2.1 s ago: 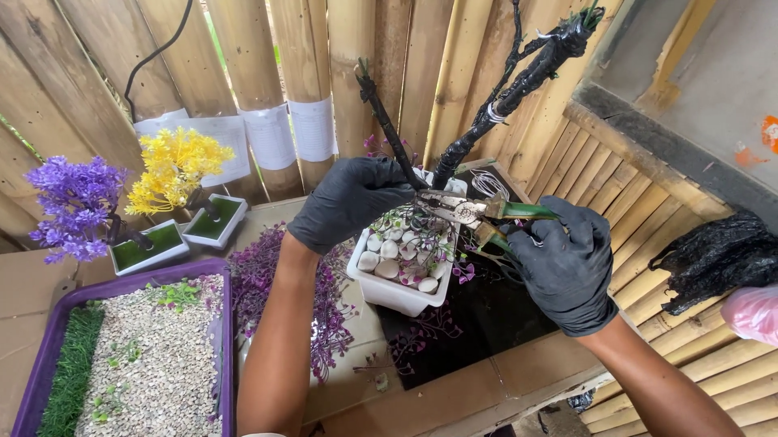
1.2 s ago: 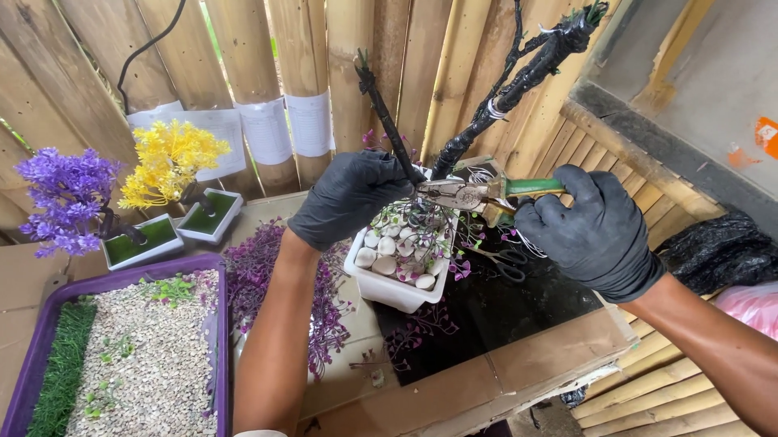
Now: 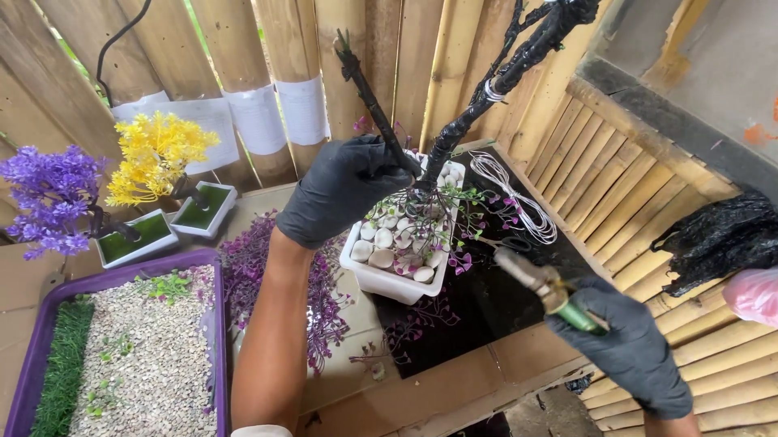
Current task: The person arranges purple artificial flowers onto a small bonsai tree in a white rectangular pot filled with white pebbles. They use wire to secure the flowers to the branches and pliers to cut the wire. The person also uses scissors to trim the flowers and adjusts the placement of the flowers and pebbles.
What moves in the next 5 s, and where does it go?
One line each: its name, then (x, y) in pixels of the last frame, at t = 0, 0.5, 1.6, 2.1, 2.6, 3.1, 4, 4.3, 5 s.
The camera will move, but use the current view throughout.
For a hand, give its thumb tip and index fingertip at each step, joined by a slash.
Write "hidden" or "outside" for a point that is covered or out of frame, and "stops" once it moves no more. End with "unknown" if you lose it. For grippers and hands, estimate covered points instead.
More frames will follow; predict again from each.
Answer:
pliers with green and yellow handles: (550, 291) (501, 301) (478, 229) (466, 223) (467, 225) (500, 234) (506, 296) (498, 287) (507, 286)
black-branched bonsai in white pot: (413, 200) (430, 203) (423, 199) (418, 199) (421, 199) (426, 200) (434, 204) (428, 205) (420, 204)
left hand: (411, 177)/(418, 165) (409, 179)/(417, 166) (410, 166)/(411, 169) (406, 164)/(409, 156) (412, 162)/(399, 170) (428, 180)/(423, 167) (423, 183)/(426, 170) (418, 182)/(425, 171) (405, 170)/(407, 163)
right hand: (549, 326)/(555, 312) (511, 326)/(518, 311) (467, 259)/(486, 251) (466, 246)/(480, 222) (443, 266)/(464, 231) (506, 265)/(501, 248) (509, 316)/(515, 303) (501, 303)/(504, 287) (394, 339)/(398, 331)

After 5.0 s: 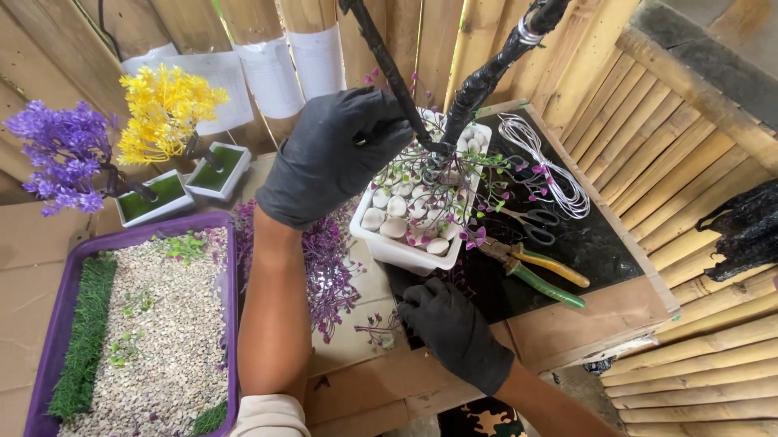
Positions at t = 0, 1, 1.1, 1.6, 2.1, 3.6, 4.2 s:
black-branched bonsai in white pot: (429, 168) (464, 168) (464, 168) (464, 168) (464, 168) (431, 167) (424, 168)
small purple flower sprig: (379, 328) (485, 231) (488, 229) (513, 212) (504, 193) (453, 171) (442, 171)
left hand: (413, 128)/(415, 120) (459, 207)/(456, 211) (458, 210)/(449, 211) (437, 157)/(442, 170) (445, 167)/(466, 189) (421, 139)/(423, 130) (419, 130)/(421, 129)
right hand: (402, 309)/(408, 301) (540, 232)/(523, 237) (539, 229)/(528, 224) (675, 255)/(626, 194) (523, 199)/(517, 159) (467, 138)/(455, 123) (452, 138)/(443, 127)

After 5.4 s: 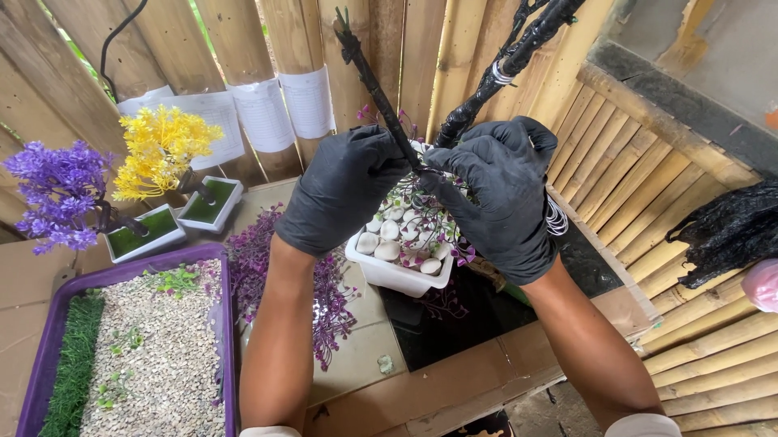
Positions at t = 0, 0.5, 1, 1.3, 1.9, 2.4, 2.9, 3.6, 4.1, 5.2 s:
black-branched bonsai in white pot: (418, 194) (414, 195) (415, 196) (428, 196) (447, 197) (422, 195) (416, 198) (414, 197) (416, 197) (429, 195)
small purple flower sprig: (432, 197) (426, 198) (425, 199) (446, 196) (477, 198) (426, 195) (416, 196) (414, 193) (413, 193) (452, 191)
left hand: (398, 155)/(391, 175) (407, 159)/(413, 157) (399, 155)/(390, 175) (396, 154)/(407, 155) (395, 166)/(404, 158) (415, 163)/(409, 175) (415, 151)/(393, 172) (411, 144)/(403, 168) (413, 146)/(413, 155) (403, 195)/(387, 207)
right hand: (422, 171)/(430, 158) (419, 161)/(436, 170) (419, 159)/(443, 174) (459, 218)/(489, 162) (535, 232)/(541, 218) (425, 188)/(415, 142) (417, 167)/(424, 152) (426, 168)/(419, 161) (420, 171)/(413, 156) (502, 323)/(508, 299)

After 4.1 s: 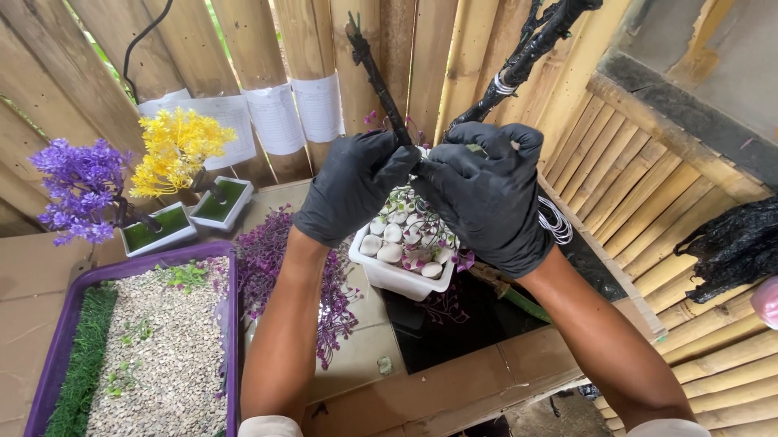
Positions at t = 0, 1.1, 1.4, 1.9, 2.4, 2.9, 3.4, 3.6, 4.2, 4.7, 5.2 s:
small purple flower sprig: (413, 197) (448, 194) stops
left hand: (413, 150)/(413, 160) (398, 196)/(383, 208) (391, 275)/(394, 251) (434, 349)/(430, 330) (449, 342)/(453, 320) (433, 335)/(441, 314) (459, 333)/(454, 325) (465, 341)/(456, 331) (438, 365)/(426, 316) (474, 314)/(459, 292) (451, 318)/(442, 313)
right hand: (418, 175)/(413, 161) (500, 328)/(506, 305) (501, 329)/(507, 307) (496, 325)/(500, 307) (496, 326)/(499, 314) (501, 326)/(503, 315) (499, 324)/(502, 315) (510, 316)/(509, 308) (487, 238)/(490, 233) (509, 265)/(511, 257) (521, 241)/(521, 236)

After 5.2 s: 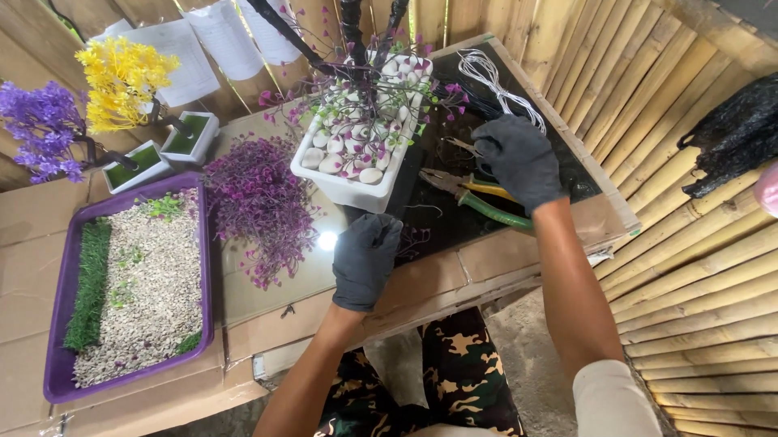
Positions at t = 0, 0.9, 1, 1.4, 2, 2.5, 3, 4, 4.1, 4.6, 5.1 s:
short piece of thin wire: (424, 209) hidden hidden hidden hidden hidden (361, 262) hidden hidden hidden (439, 222)
left hand: (401, 224)/(393, 220) (411, 219)/(401, 230) (411, 223)/(402, 230) (402, 233)/(391, 237) (390, 228)/(385, 231) (391, 227)/(384, 224) (389, 244)/(381, 214) (396, 249)/(391, 233) (396, 250)/(391, 233) (397, 250)/(396, 227) (391, 252)/(411, 234)
right hand: (475, 142)/(477, 136) (451, 162)/(457, 153) (450, 164)/(461, 153) (445, 159)/(457, 149) (416, 180)/(424, 171) (409, 213)/(419, 208) (400, 244)/(400, 231) (459, 164)/(461, 151) (456, 162)/(460, 155) (427, 207)/(440, 203) (439, 255)/(441, 255)

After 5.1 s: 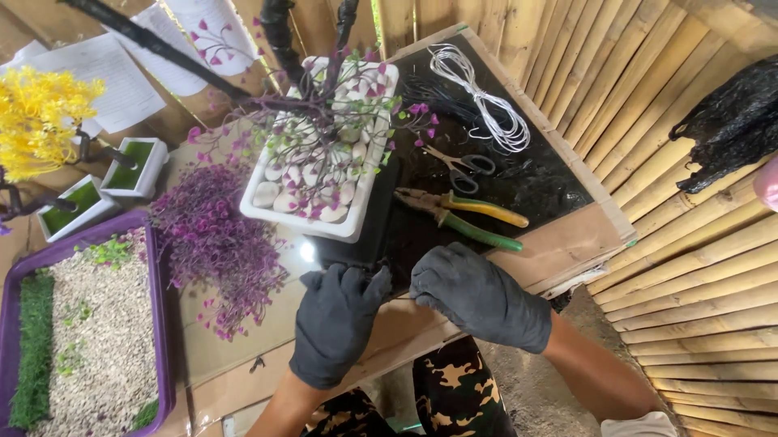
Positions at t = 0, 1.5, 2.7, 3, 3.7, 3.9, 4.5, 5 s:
short piece of thin wire: (404, 295) (391, 284) (389, 259) (389, 264) (389, 247) (382, 240) (315, 262) (262, 192)
left hand: (367, 286)/(387, 268) (388, 317)/(416, 338) (359, 310)/(376, 321) (357, 316)/(368, 315) (352, 301)/(376, 320) (343, 303)/(367, 317) (315, 298)/(293, 284) (245, 193)/(259, 184)
right hand: (418, 293)/(420, 293) (418, 300)/(430, 297) (417, 265)/(422, 265) (412, 272)/(419, 265) (421, 247)/(430, 249) (415, 235)/(427, 229) (303, 281)/(310, 270) (270, 188)/(279, 172)

